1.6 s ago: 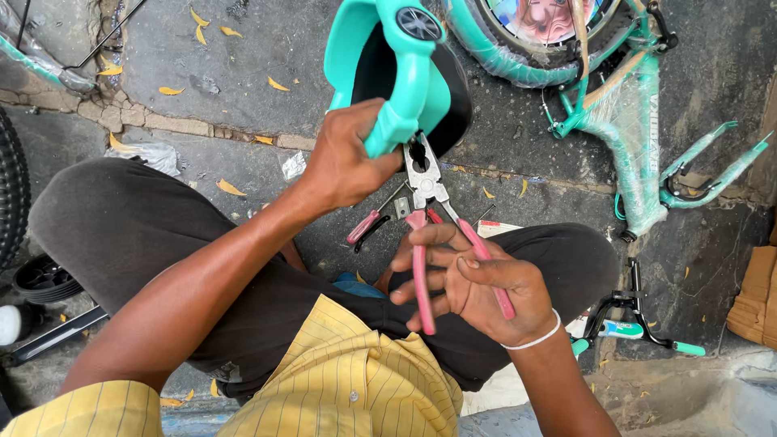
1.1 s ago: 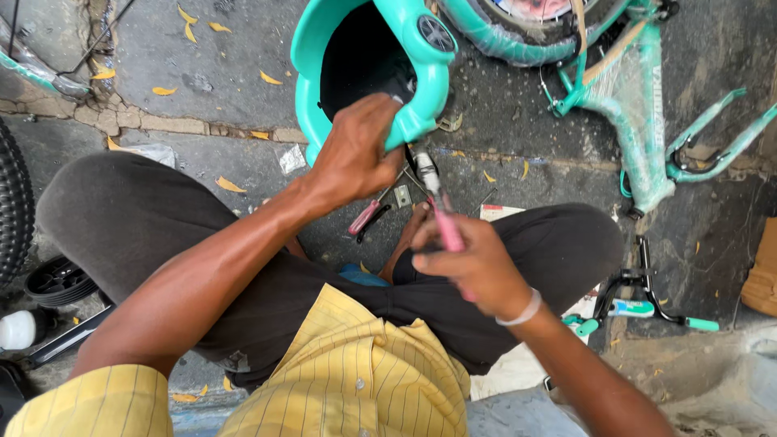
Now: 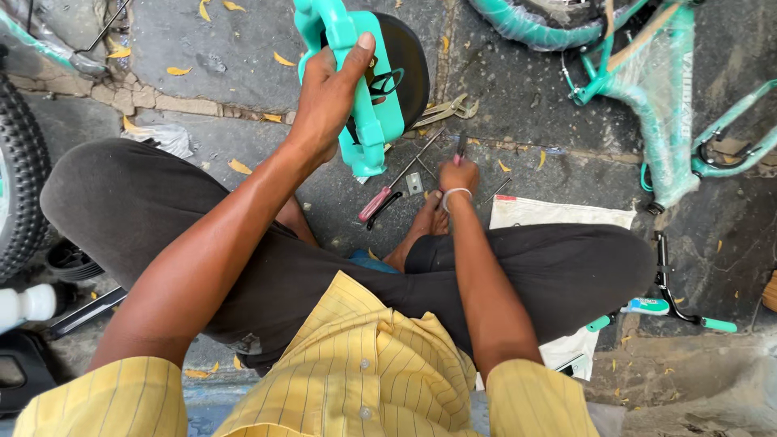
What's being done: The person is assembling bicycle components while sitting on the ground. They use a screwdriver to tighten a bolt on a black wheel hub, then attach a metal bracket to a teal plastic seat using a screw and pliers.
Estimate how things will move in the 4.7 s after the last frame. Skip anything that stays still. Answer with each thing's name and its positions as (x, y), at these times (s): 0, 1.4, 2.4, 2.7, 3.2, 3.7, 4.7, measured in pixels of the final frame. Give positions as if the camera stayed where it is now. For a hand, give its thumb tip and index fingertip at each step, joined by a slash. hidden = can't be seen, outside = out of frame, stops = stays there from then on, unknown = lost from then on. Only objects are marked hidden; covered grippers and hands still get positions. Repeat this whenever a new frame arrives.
teal and black plastic bicycle basket: (370, 85) (232, 92) (257, 107) (261, 113) (281, 109) (268, 105) (258, 113)
pink-handled pliers: (460, 152) (432, 177) stops
small metal bolt: hidden hidden (374, 163) (375, 166) (394, 150) (384, 139) hidden
left hand: (365, 41)/(375, 62) (304, 88)/(280, 96) (318, 119)/(299, 125) (325, 118)/(298, 117) (344, 139)/(305, 128) (337, 153)/(302, 140) (325, 7)/(323, 21)
right hand: (446, 159)/(450, 167) (376, 162)/(367, 145) (379, 164)/(376, 155) (384, 169)/(378, 160) (401, 151)/(398, 147) (397, 133)/(394, 127) (372, 159)/(371, 155)

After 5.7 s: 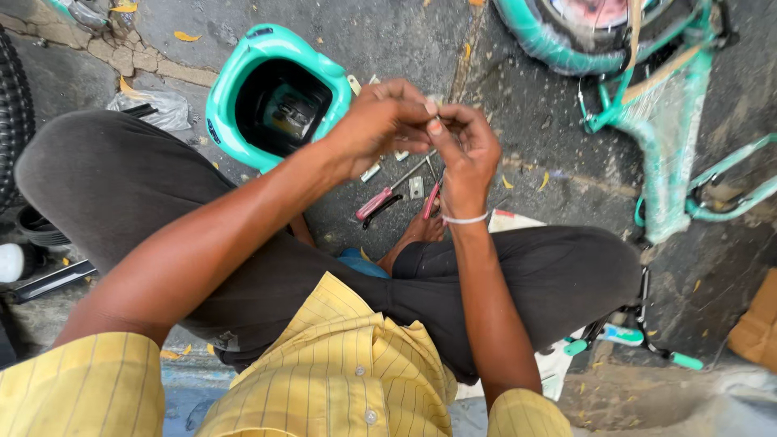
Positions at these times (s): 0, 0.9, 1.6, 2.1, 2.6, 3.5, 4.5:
small metal bolt: (433, 115) (435, 101) (430, 106) (420, 117) (389, 122) (380, 107) (410, 113)
small metal washer: hidden hidden hidden hidden (404, 124) (380, 107) (412, 113)
left hand: (426, 107)/(421, 109) (430, 104)/(426, 103) (420, 110)/(420, 106) (407, 106)/(407, 110) (393, 93)/(405, 111) (377, 105)/(384, 97) (402, 105)/(409, 105)
right hand: (435, 122)/(441, 109) (447, 113)/(434, 111) (441, 109)/(427, 106) (417, 124)/(424, 107) (415, 131)/(415, 110) (428, 134)/(423, 118) (417, 121)/(418, 125)

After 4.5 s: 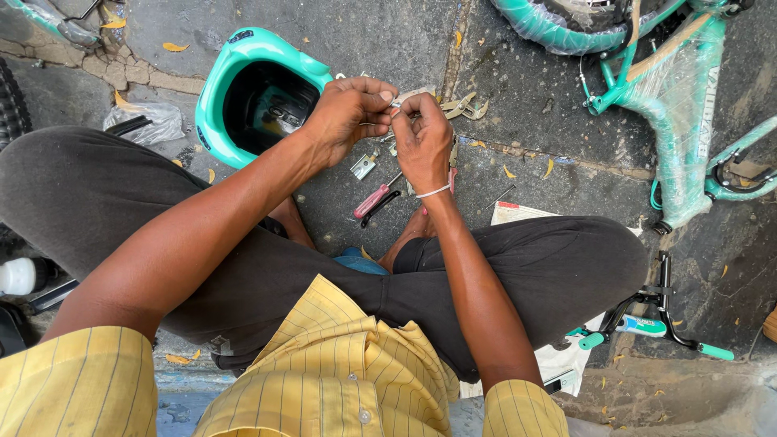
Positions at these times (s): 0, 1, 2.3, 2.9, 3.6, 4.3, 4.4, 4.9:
teal and black plastic bicycle basket: (263, 97) (266, 104) (393, 75) (399, 83) (397, 119) (407, 109) (409, 105) (412, 101)
small metal bolt: (395, 103) (363, 6) hidden (405, 77) hidden hidden hidden hidden
small metal washer: (396, 103) (365, 6) hidden hidden hidden hidden hidden hidden
left hand: (385, 95)/(393, 94) (358, 15)/outside (388, 115)/(398, 106) (394, 92)/(401, 113) (410, 115)/(403, 142) (410, 125)/(408, 144) (409, 124)/(409, 140) (409, 120)/(413, 133)
right hand: (401, 111)/(403, 115) (301, 163)/(323, 172) (375, 156)/(400, 162) (373, 157)/(396, 159) (431, 107)/(428, 130) (431, 117)/(430, 122) stops

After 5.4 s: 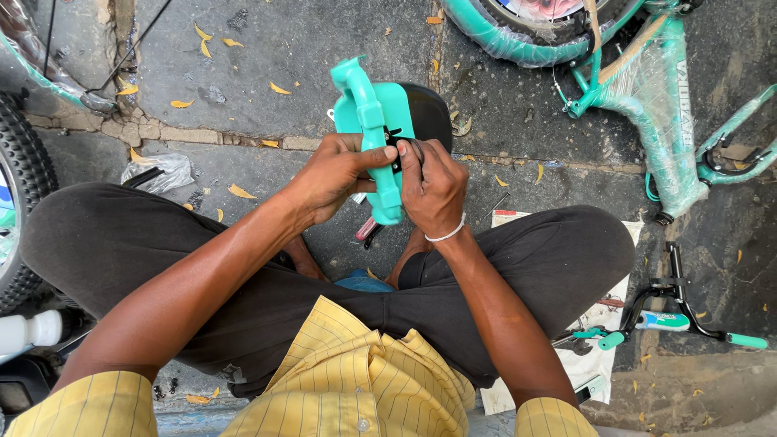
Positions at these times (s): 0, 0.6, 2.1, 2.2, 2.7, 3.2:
teal and black plastic bicycle basket: (386, 131) (386, 125) (389, 143) (388, 141) (362, 147) (371, 155)
left hand: (390, 150)/(398, 155) (396, 147)/(402, 151) (382, 118)/(382, 144) (383, 118)/(378, 147) (398, 152)/(423, 165) (415, 174)/(413, 179)
right hand: (405, 144)/(405, 145) (406, 142)/(407, 146) (398, 143)/(403, 163) (398, 142)/(403, 163) (439, 123)/(433, 160) (461, 133)/(440, 153)

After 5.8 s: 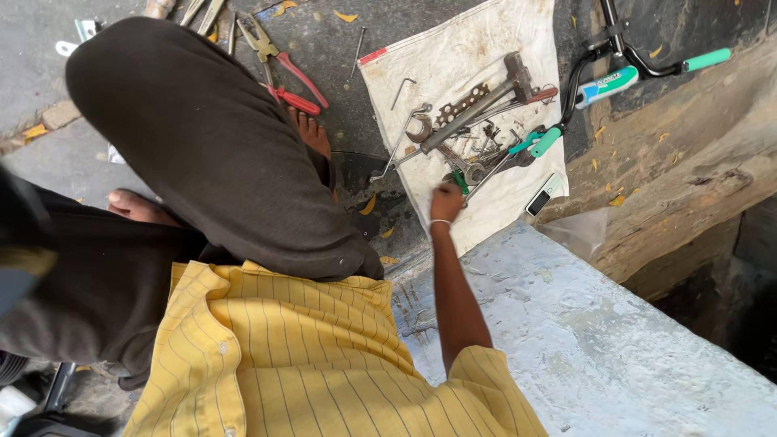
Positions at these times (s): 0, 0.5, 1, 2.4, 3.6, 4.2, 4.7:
teal and black plastic bicycle basket: hidden hidden hidden (83, 214) (111, 205) (121, 195) (125, 200)
slim silver spanner: (486, 178) (486, 178) hidden (154, 265) (118, 297) outside (151, 283)
right hand: (439, 184)/(442, 182) (457, 176)/(464, 170) (472, 162)/(480, 168) (167, 277)/(176, 258) (174, 292)/(136, 288) (69, 248)/(7, 237) (212, 268)/(175, 265)

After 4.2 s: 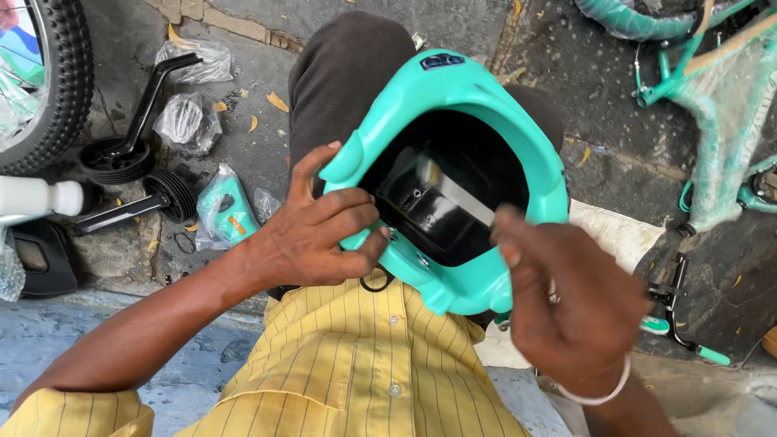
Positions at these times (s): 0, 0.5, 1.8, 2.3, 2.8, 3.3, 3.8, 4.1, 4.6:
slim silver spanner: (461, 198) (423, 251) (424, 228) (417, 244) (453, 252) (445, 249) (436, 245) (425, 245) (426, 239)
left hand: (382, 235)/(373, 243) (371, 239)/(383, 240) (361, 229)/(375, 224) (366, 226)/(367, 233) (373, 224)/(372, 235) (372, 234)/(370, 238) (370, 226)/(369, 232) (379, 235)/(390, 227) (377, 231)/(391, 228)
right hand: (507, 237)/(501, 213) (472, 272)/(462, 257) (464, 253)/(458, 238) (460, 270)/(449, 255) (488, 274)/(484, 256) (434, 260)/(423, 235) (493, 270)/(473, 259) (482, 272)/(460, 246) (478, 269)/(459, 235)

